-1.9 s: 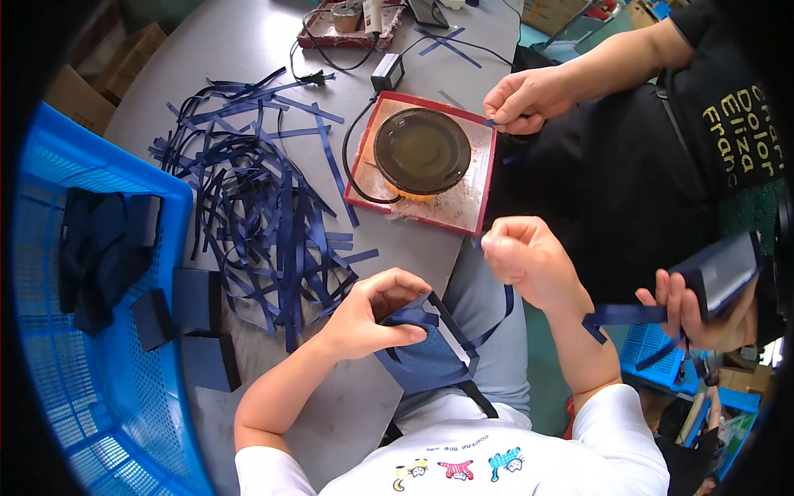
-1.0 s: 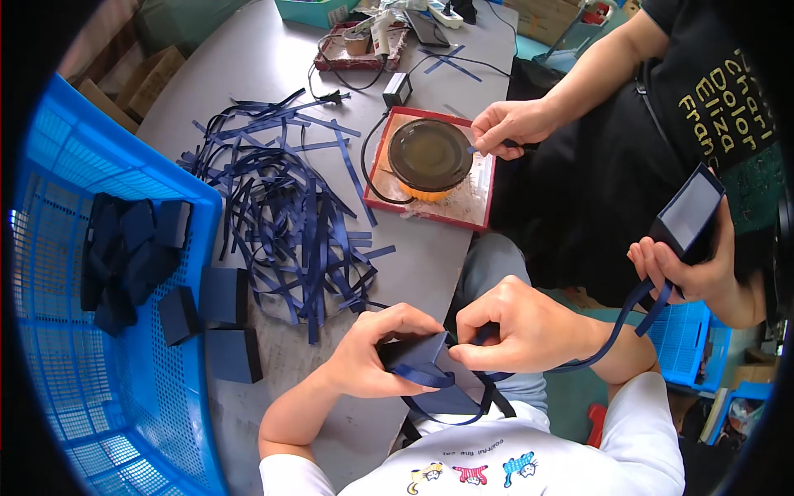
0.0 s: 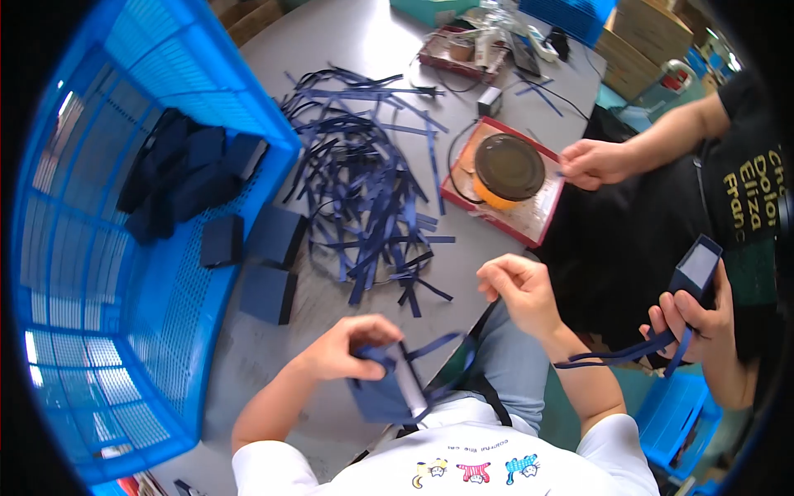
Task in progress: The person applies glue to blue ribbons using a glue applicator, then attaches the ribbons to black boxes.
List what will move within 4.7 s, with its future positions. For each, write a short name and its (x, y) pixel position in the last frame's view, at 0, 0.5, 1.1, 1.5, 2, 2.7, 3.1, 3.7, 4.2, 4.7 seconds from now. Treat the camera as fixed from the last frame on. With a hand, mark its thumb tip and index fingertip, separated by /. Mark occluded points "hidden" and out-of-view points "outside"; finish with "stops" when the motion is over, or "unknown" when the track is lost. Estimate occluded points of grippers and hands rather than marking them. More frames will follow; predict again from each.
dark navy gift box: (387, 384) outside hidden hidden hidden hidden hidden hidden hidden hidden
dark navy gift box: (222, 241) (222, 241) (222, 241) (243, 257) (343, 406) (423, 394) (458, 363) (471, 323) stops
blue ribbon strip: hidden hidden hidden hidden hidden (445, 324) (468, 311) (519, 260) (523, 251) (523, 261)
left hand: (385, 381)/(401, 342) outside (241, 275)/(209, 256) (249, 280)/(219, 262) (296, 373)/(330, 378) (412, 414)/(409, 339) (447, 376)/(465, 298) (455, 327)/(467, 296) unknown
right hand: (492, 269)/(485, 277) (406, 284)/(428, 296) (427, 302)/(444, 311) (441, 287)/(446, 301) (448, 287)/(426, 279) (460, 336)/(454, 342) (478, 312)/(474, 322) (547, 196)/(542, 213) (543, 184)/(543, 202) (548, 197)/(549, 213)

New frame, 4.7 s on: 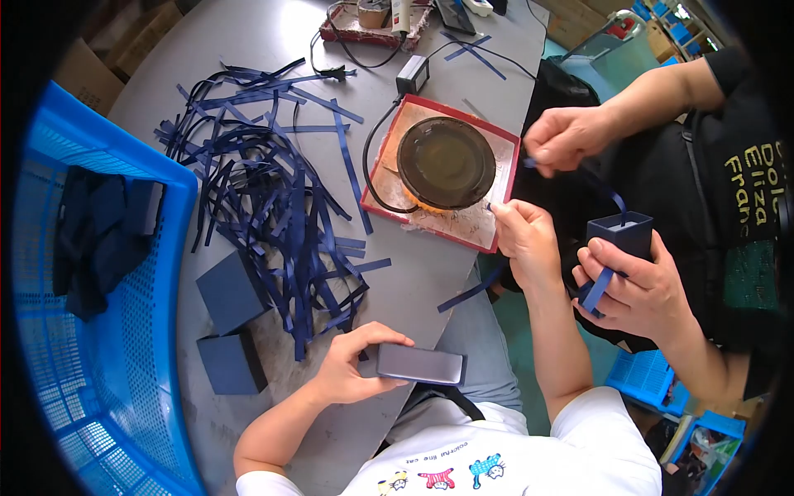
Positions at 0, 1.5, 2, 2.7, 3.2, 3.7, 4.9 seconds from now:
dark navy gift box: (421, 365) (360, 415) (365, 394) (370, 359) (418, 346) (421, 396) (441, 472)
blue ribbon strip: (476, 289) (429, 382) (436, 326) (483, 294) (490, 288) (481, 389) (504, 434)
left hand: (404, 381)/(407, 341) (361, 413)/(354, 352) (360, 392)/(349, 333) (369, 353)/(358, 308) (423, 350)/(419, 302) (426, 401)/(438, 354) (429, 469)/(454, 421)
right hand: (500, 202)/(504, 223) (423, 392)/(435, 379) (436, 354)/(427, 360) (527, 218)/(512, 227) (492, 188)/(488, 209) (493, 376)/(498, 377) (502, 396)/(498, 397)

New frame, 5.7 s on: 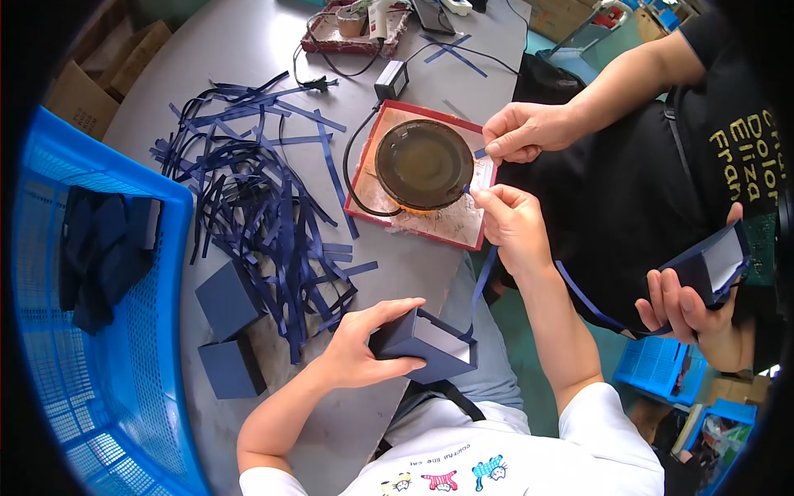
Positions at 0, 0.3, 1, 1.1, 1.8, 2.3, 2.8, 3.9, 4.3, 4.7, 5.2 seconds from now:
dark navy gift box: (426, 346) (427, 337) (403, 379) (401, 394) (399, 430) (393, 416) (380, 386) (373, 363) stops
blue ribbon strip: (484, 273) (482, 272) (480, 344) (470, 330) (442, 370) (431, 331) (371, 279) (345, 294) stops
left hand: (421, 363)/(424, 301) (423, 354)/(427, 293) (396, 385)/(393, 324) (395, 402)/(393, 341) (400, 444)/(397, 388) (384, 426)/(376, 368) (374, 409)/(342, 370) (380, 432)/(385, 429) (389, 437)/(391, 431) (382, 439)/(371, 432) (383, 433)/(381, 439)
right hand: (480, 189)/(483, 206) (472, 184)/(480, 202) (450, 321)/(464, 326) (440, 358)/(454, 358) (421, 408)/(432, 398) (438, 339)/(432, 328) (419, 421)/(398, 389) (411, 408)/(371, 409) (412, 416)/(371, 413) (413, 426)/(377, 415) (415, 418)/(381, 408)

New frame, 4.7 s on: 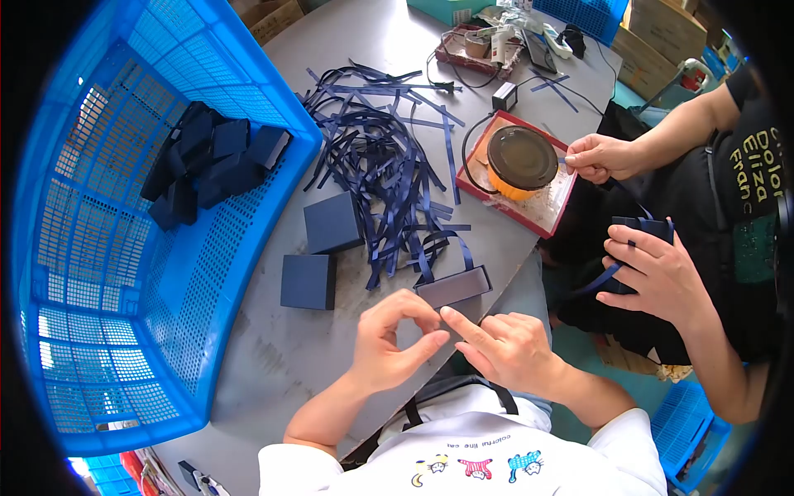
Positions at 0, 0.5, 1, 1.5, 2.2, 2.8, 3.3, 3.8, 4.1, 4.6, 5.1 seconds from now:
left hand: (449, 335)/(443, 322) (451, 332)/(452, 327) (451, 359)/(443, 344) (466, 348)/(462, 311) (466, 338)/(464, 318) (465, 338)/(461, 324) (466, 343)/(469, 321) (458, 340)/(470, 320) stops
right hand: (471, 347)/(453, 309) (475, 341)/(458, 305) (472, 353)/(463, 307) (457, 365)/(452, 314) (462, 366)/(453, 327) (466, 372)/(452, 323) (472, 354)/(456, 323) stops

